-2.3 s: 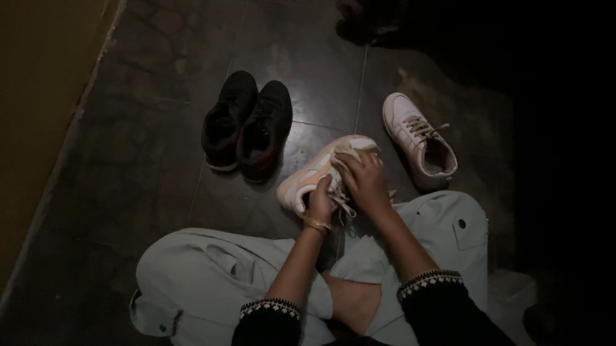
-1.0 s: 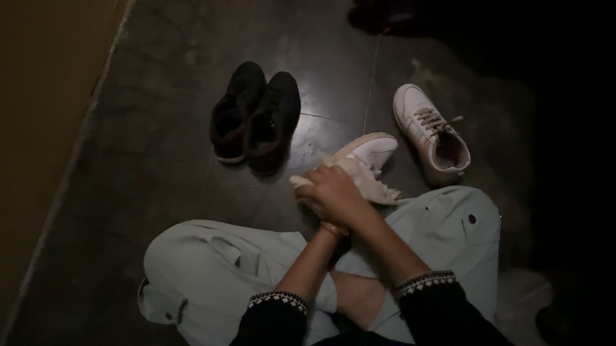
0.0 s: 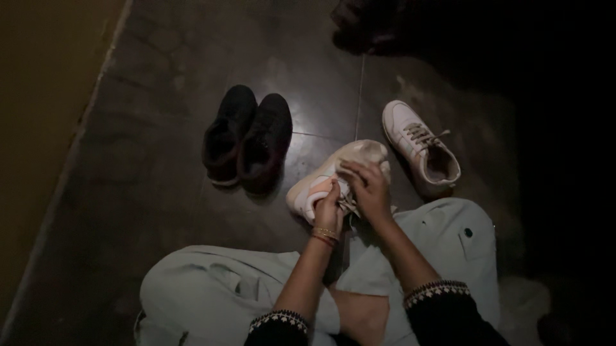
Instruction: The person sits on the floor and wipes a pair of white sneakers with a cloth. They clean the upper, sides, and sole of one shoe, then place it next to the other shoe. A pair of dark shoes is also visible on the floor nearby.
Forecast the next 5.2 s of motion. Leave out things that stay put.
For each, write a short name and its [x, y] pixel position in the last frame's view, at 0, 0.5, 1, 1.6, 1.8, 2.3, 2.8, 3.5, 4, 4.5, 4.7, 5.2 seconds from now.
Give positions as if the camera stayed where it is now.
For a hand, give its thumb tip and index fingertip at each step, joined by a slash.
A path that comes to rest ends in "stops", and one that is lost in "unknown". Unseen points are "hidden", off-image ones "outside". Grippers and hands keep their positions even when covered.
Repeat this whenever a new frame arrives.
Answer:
white sneaker with peach stripes: [332, 181] [328, 168] [319, 179] [320, 167] [310, 154] [302, 150] [306, 169] stops
white sneaker with peach stripes: [421, 147] [421, 147] [419, 149] [423, 146] [420, 148] [400, 145] [361, 172] [352, 175] [349, 178] [342, 179] stops
beige cleaning cloth: [366, 161] [372, 182] [403, 204] [403, 200] [402, 204] [389, 213] [355, 246] [380, 200] [371, 205] [364, 210] stops
left hand: [333, 183]/[343, 179] [310, 168]/[326, 158] [343, 179]/[332, 167] [321, 199]/[317, 163] [315, 186]/[313, 156] [308, 188]/[307, 160] [349, 197]/[349, 190] [333, 181]/[351, 185] [354, 181]/[357, 177] [319, 177]/[331, 174] [318, 178]/[333, 179] [319, 177]/[333, 180]
right hand: [350, 177]/[344, 167] [380, 178]/[380, 162] [411, 168]/[426, 161] [409, 173]/[425, 179] [398, 176]/[410, 179] [384, 182]/[402, 174] [340, 222]/[340, 202] [403, 174]/[391, 170] [371, 183]/[378, 172] [362, 186]/[366, 177] stops

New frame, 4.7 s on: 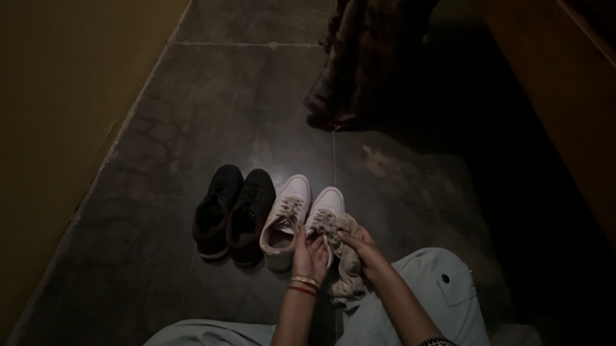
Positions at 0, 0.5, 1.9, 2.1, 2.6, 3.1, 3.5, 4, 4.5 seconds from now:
white sneaker with peach stripes: [322, 228] [324, 227] [323, 227] [323, 227] [322, 227] [335, 235] [331, 249] stops
beige cleaning cloth: [346, 257] [348, 256] [348, 257] [349, 257] [347, 255] [351, 242] [345, 228] [325, 251] [336, 236]
left hand: [300, 227]/[315, 228] [301, 227]/[315, 229] [311, 230]/[316, 229] [314, 230]/[317, 225] [314, 230]/[313, 232] [313, 233]/[325, 232] [321, 237]/[330, 235] [312, 243]/[327, 241] [319, 238]/[329, 232]
right hand: [340, 232]/[346, 224] [341, 231]/[347, 224] [340, 232]/[347, 226] [341, 232]/[346, 225] [344, 231]/[343, 223] [362, 227]/[357, 216] [347, 236]/[348, 216] [327, 262]/[326, 241] [334, 252]/[331, 226]

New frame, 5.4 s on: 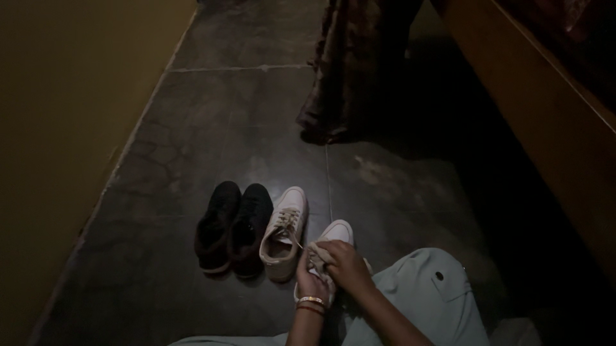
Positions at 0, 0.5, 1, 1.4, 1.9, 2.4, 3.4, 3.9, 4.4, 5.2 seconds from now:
beige cleaning cloth: [322, 257] [338, 234] [333, 250] [328, 249] [332, 246] [327, 253] [339, 245] [328, 260] [332, 249] [333, 257]
right hand: [327, 264]/[320, 244] [340, 248]/[334, 227] [332, 252]/[332, 238] [334, 258]/[326, 236] [334, 250]/[333, 231] [327, 258]/[327, 241] [339, 250]/[333, 234] [332, 265]/[324, 248] [334, 254]/[329, 240] [337, 263]/[328, 249]

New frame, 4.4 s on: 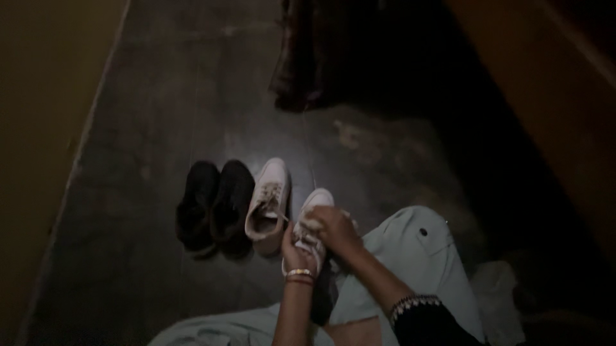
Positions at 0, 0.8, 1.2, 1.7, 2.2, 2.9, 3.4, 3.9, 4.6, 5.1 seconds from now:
white sneaker with peach stripes: [309, 233] [311, 231] [313, 225] [316, 227] [317, 230] [305, 230] [301, 238] [302, 234] [299, 237] [298, 239]
beige cleaning cloth: [315, 222] [316, 230] [339, 202] [328, 221] [336, 204] [317, 219] [321, 217] [314, 224] [324, 214] [320, 214]
left hand: [289, 223]/[303, 222] [290, 221]/[308, 215] [301, 219]/[312, 211] [311, 224]/[330, 218] [312, 229]/[332, 225] [294, 230]/[322, 226] [286, 231]/[313, 223] [281, 229]/[310, 222] [281, 229]/[306, 228] [281, 231]/[308, 222]
right hand: [317, 227]/[311, 213] [320, 235]/[310, 223] [341, 208]/[333, 192] [329, 233]/[314, 218] [342, 210]/[328, 198] [317, 227]/[304, 215] [318, 228]/[309, 216] [312, 243]/[297, 225] [323, 225]/[310, 209] [318, 230]/[306, 212]

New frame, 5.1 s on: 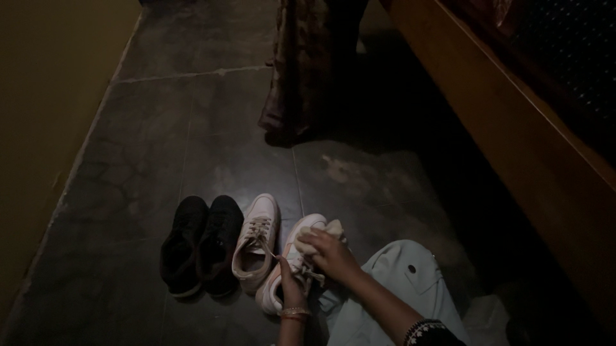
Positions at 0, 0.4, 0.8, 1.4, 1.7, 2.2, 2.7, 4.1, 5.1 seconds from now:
left hand: [277, 256]/[303, 247] [278, 253]/[303, 246] [277, 255]/[300, 246] [273, 255]/[297, 243] [273, 252]/[297, 243] [275, 251]/[297, 241] [276, 248]/[297, 239] [277, 251]/[301, 243] [291, 248]/[310, 244]
right hand: [315, 254]/[302, 236] [316, 249]/[306, 233] [311, 259]/[296, 245] [319, 247]/[306, 228] [312, 254]/[300, 240] [318, 249]/[301, 232] [320, 242]/[309, 223] [313, 257]/[297, 237] [321, 241]/[306, 224]

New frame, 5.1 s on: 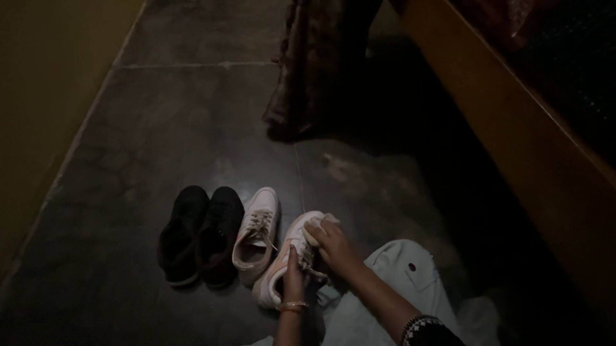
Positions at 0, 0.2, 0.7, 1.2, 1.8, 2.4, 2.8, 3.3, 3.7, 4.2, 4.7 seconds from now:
white sneaker with peach stripes: [290, 259] [294, 258] [297, 262] [296, 260] [297, 260] [289, 261] [293, 257] [299, 255] [304, 259] stops
beige cleaning cloth: [318, 231] [315, 239] [320, 229] [316, 244] [317, 242] [316, 231] [313, 244] [320, 218] [310, 256] [324, 232] [313, 240]
left hand: [290, 248]/[309, 246] [290, 246]/[312, 244] [297, 253]/[311, 249] [295, 253]/[310, 247] [295, 250]/[310, 244] [290, 255]/[307, 250] [281, 253]/[303, 244] [323, 262]/[324, 261] [328, 264]/[325, 252] stops
right hand: [322, 243]/[308, 225] [312, 254]/[302, 234] [326, 243]/[317, 224] [318, 261]/[303, 245] [315, 261]/[302, 240] [321, 246]/[309, 225] [315, 262]/[300, 243] [318, 228]/[308, 214] [311, 263]/[294, 252] [315, 248]/[305, 234] [302, 262]/[292, 249]

